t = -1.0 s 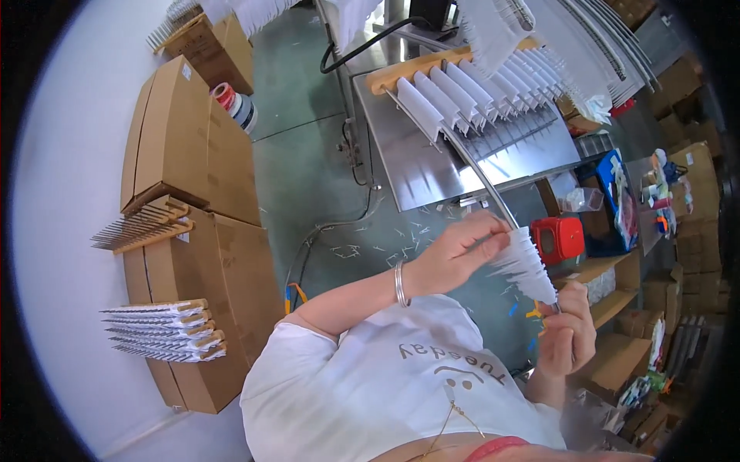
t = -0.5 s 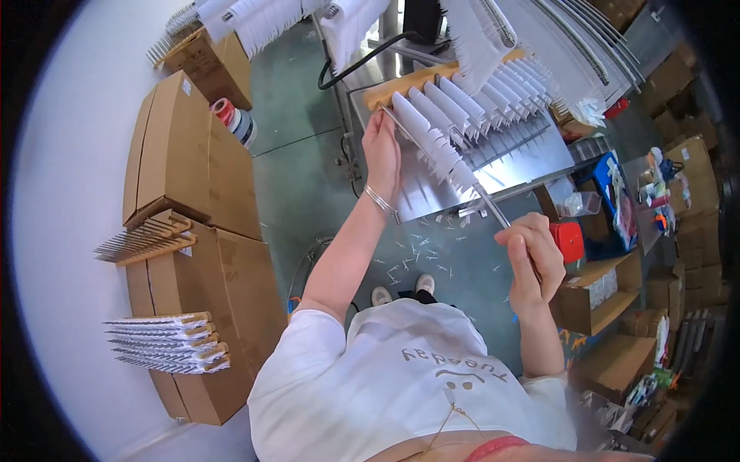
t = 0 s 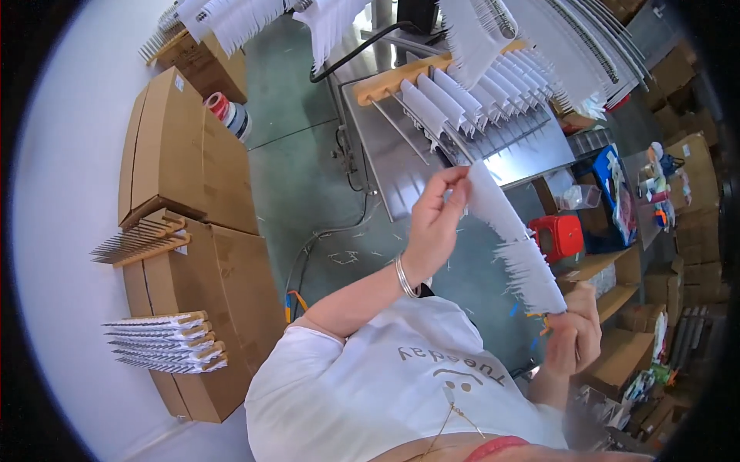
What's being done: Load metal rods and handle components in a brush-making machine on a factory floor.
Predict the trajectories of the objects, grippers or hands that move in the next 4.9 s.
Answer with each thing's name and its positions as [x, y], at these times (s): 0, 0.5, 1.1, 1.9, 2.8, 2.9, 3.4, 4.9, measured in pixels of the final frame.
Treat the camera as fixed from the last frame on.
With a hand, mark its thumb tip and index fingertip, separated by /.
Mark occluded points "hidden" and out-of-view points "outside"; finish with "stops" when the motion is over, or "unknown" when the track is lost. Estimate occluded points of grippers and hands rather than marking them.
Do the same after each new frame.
long metal rod: [509, 222] [496, 193] [521, 238] [575, 307] [603, 272] [608, 264] [613, 224] [641, 158]
long bunch of white strips: [517, 248] [493, 201] [530, 252] [591, 297] [613, 262] [617, 254] [615, 221] [646, 163]
left hand: [462, 185]/[469, 173] [416, 127]/[412, 108] [433, 155]/[438, 149] [596, 226]/[593, 235] [625, 203]/[633, 203] [626, 192]/[635, 194] [628, 146]/[627, 152] [629, 176]/[628, 173]
right hand: [556, 326]/[554, 318] [538, 258]/[532, 259] [556, 323]/[545, 313] [547, 378]/[553, 373] [631, 199]/[624, 201] [632, 189]/[625, 190] [625, 146]/[616, 148] [661, 144]/[657, 140]

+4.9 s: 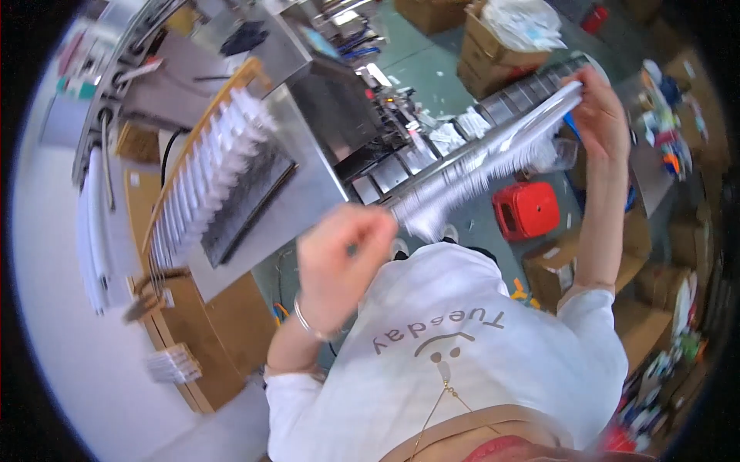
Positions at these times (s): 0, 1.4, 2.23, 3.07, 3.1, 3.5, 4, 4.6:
long metal rod: [486, 148] [168, 269] [125, 223] [216, 329] [218, 330] [318, 282] [272, 351] [209, 348]
long bunch of white strips: [486, 164] [165, 293] [109, 191] stops
left hand: [383, 234]/[383, 228] [109, 225]/[122, 176] [173, 257]/[141, 216] [164, 186]/[152, 203] [163, 187]/[153, 204] [342, 348]/[311, 316] [274, 330]/[277, 304] [214, 335]/[184, 314]
right hand: [592, 77]/[578, 72] [489, 446]/[492, 449] [152, 249]/[126, 237] outside outside [499, 425]/[497, 391] [293, 386]/[289, 355] [228, 404]/[232, 394]

